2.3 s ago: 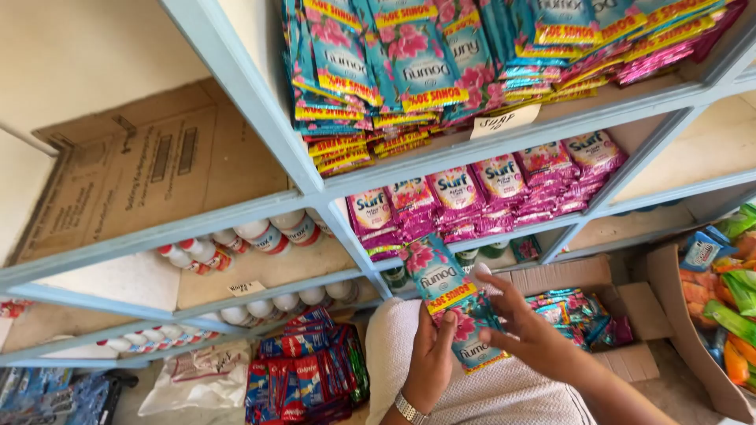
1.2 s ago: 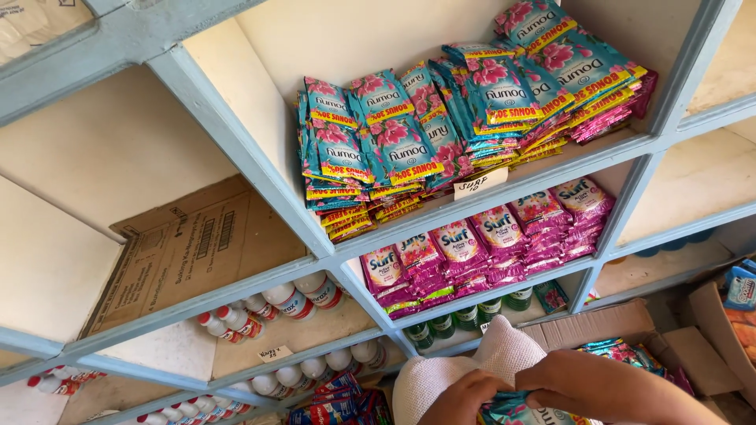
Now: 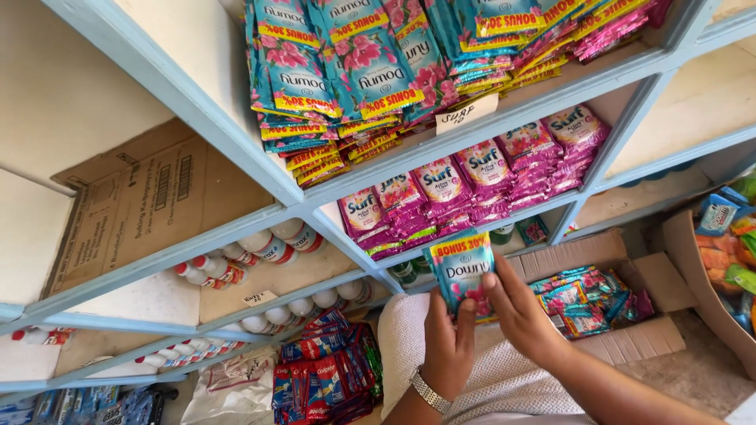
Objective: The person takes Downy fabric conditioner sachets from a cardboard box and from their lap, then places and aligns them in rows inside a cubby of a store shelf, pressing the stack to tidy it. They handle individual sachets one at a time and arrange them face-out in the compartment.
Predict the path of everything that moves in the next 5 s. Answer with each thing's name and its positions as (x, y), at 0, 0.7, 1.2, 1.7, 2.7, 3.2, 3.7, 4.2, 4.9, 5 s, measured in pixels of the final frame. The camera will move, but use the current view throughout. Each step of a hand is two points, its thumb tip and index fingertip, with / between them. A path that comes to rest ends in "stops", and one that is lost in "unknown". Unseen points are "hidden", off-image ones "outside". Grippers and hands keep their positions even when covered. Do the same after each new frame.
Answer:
teal Downy sachet strip: (464, 277) (344, 17) (331, 53) (333, 56) (322, 48) (320, 48) (320, 55) (326, 51) stops
left hand: (472, 299)/(466, 286) outside (328, 13)/outside (325, 13)/outside (336, 154)/(335, 138) (339, 143)/(337, 142) (343, 165)/(341, 150) (354, 161)/(347, 154) (392, 153)/(389, 149) (395, 145)/(389, 139)
right hand: (487, 279)/(479, 251) (382, 123)/(387, 80) (356, 121)/(347, 86) (368, 145)/(344, 73) (372, 134)/(321, 98) (366, 134)/(323, 85) (373, 135)/(326, 114) (378, 144)/(352, 151) (401, 120)/(368, 123) (399, 115)/(365, 114)

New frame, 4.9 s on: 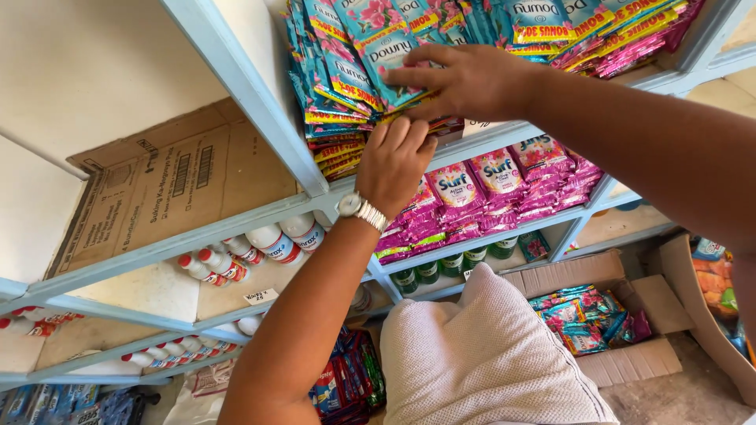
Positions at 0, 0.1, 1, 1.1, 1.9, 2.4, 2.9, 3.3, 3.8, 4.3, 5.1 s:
left hand: (430, 146)/(427, 142) (432, 139)/(425, 134) (434, 107)/(441, 87) (431, 107)/(439, 86) (430, 101)/(434, 102) (433, 106)/(436, 105) (423, 109)/(431, 110) (411, 126)/(417, 128) (396, 123)/(394, 114) (393, 114)/(396, 113) (382, 103)/(376, 49)
right hand: (441, 115)/(410, 114) (440, 109)/(409, 105) (463, 138)/(456, 129) (452, 144)/(441, 131) (460, 126)/(458, 124) (466, 138)/(465, 137) (475, 114)/(466, 102) (470, 109)/(479, 107) (419, 96)/(394, 85) (415, 117)/(378, 78) (414, 133)/(384, 65)

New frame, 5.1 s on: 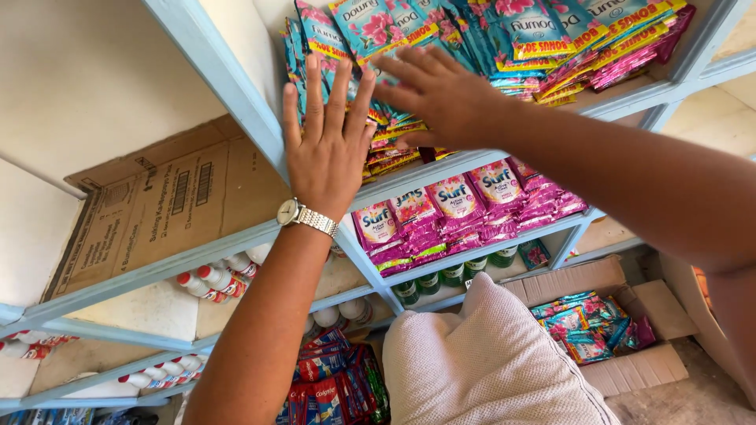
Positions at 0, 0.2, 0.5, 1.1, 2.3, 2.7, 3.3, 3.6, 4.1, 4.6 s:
teal Downy sachet strip: (377, 50) (377, 50) (377, 50) (396, 32) (408, 59) (408, 59) (408, 59) hidden hidden hidden
left hand: (373, 120)/(365, 69) (366, 115)/(354, 72) (383, 138)/(374, 84) (410, 31)/outside (437, 39)/(426, 1) (462, 172)/(479, 136) (423, 311)/(426, 293) (437, 309)/(443, 292) (543, 284)/(554, 272) (544, 268)/(547, 262)
right hand: (405, 148)/(374, 83) (384, 142)/(367, 83) (403, 144)/(390, 73) (429, 8)/outside unknown

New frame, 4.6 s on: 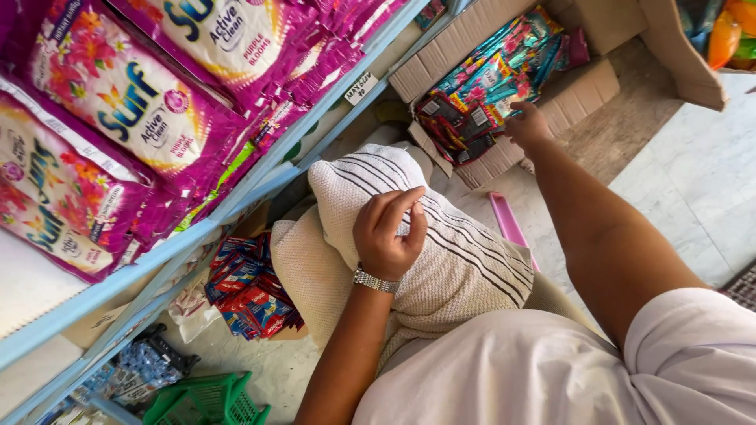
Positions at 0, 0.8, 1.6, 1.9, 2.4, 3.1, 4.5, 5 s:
teal Downy sachet strip: hidden hidden (465, 165) (447, 204) (376, 268) (305, 414) (324, 366) (328, 374)
left hand: (419, 203)/(421, 191) (444, 187)/(445, 181) (432, 211)/(434, 199) (416, 236)/(392, 199) (387, 341)/(395, 315) outside/(278, 422) (328, 411)/(272, 348) (304, 407)/(289, 374)
right hand: (506, 122)/(512, 108) (484, 115)/(479, 100) (486, 169)/(490, 154) (468, 203)/(480, 185) (422, 290)/(415, 278) (338, 396)/(338, 385) (359, 379)/(339, 343) (363, 365)/(345, 326)

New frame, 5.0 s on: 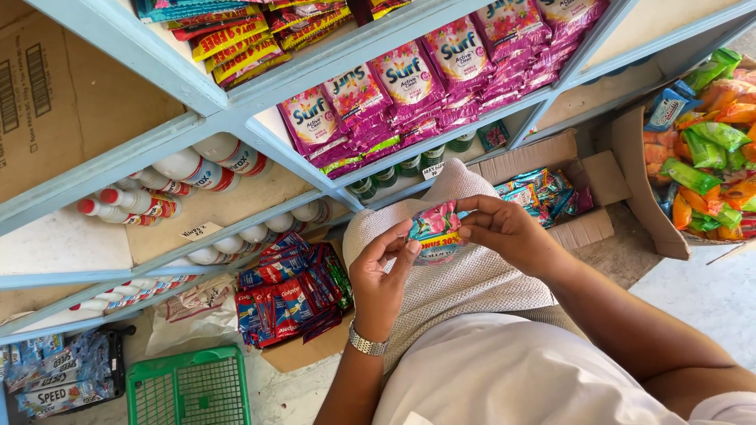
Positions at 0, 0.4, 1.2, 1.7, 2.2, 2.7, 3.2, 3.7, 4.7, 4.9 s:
teal Downy sachet strip: (435, 233) (437, 233) (442, 224) (428, 239) (391, 210) (416, 218) outside outside outside outside
left hand: (417, 245)/(408, 221) (428, 249)/(417, 222) (458, 264)/(423, 233) (425, 254)/(420, 235) (377, 219)/(377, 197) (400, 208)/(409, 189) outside outside outside (486, 77)/(510, 42)
right hand: (463, 232)/(451, 208) (456, 238)/(444, 214) (454, 225)/(454, 207) (449, 240)/(449, 208) (432, 262)/(423, 226) (438, 260)/(432, 240) (431, 14)/outside outside (510, 191)/(502, 174) (514, 194)/(510, 176)

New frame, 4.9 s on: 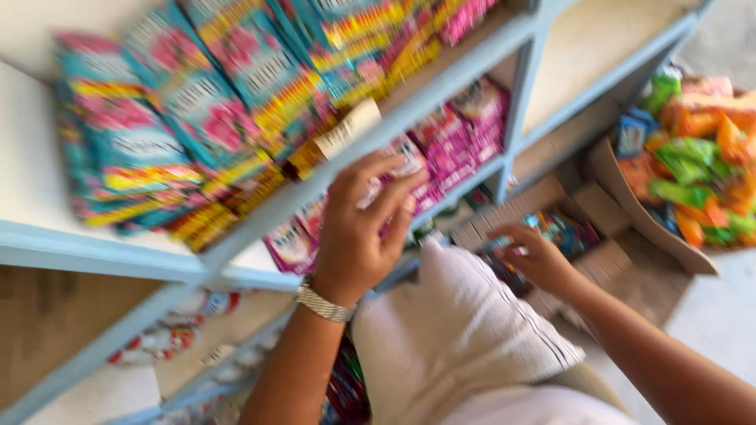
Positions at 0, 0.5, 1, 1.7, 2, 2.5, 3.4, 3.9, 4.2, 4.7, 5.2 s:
teal Downy sachet strip: hidden hidden hidden hidden hidden (516, 226) (488, 218) (412, 298) (388, 297) (402, 338) (418, 341)
left hand: (409, 198)/(418, 169) (477, 251)/(481, 239) (466, 235)/(467, 228) (480, 220)/(477, 216) (486, 218)/(482, 216) (485, 221)/(481, 217) (439, 232)/(464, 230) (405, 293)/(415, 281) (410, 335)/(408, 309) (353, 323)/(370, 309) (391, 327)/(393, 311)
right hand: (500, 253)/(492, 236) (507, 218)/(504, 206) (528, 267)/(529, 258) (499, 235)/(487, 214) (500, 237)/(482, 212) (513, 246)/(508, 241) (512, 234)/(509, 227) (467, 332)/(454, 296) (437, 343)/(426, 310) (433, 348)/(430, 343) (433, 303)/(423, 302)

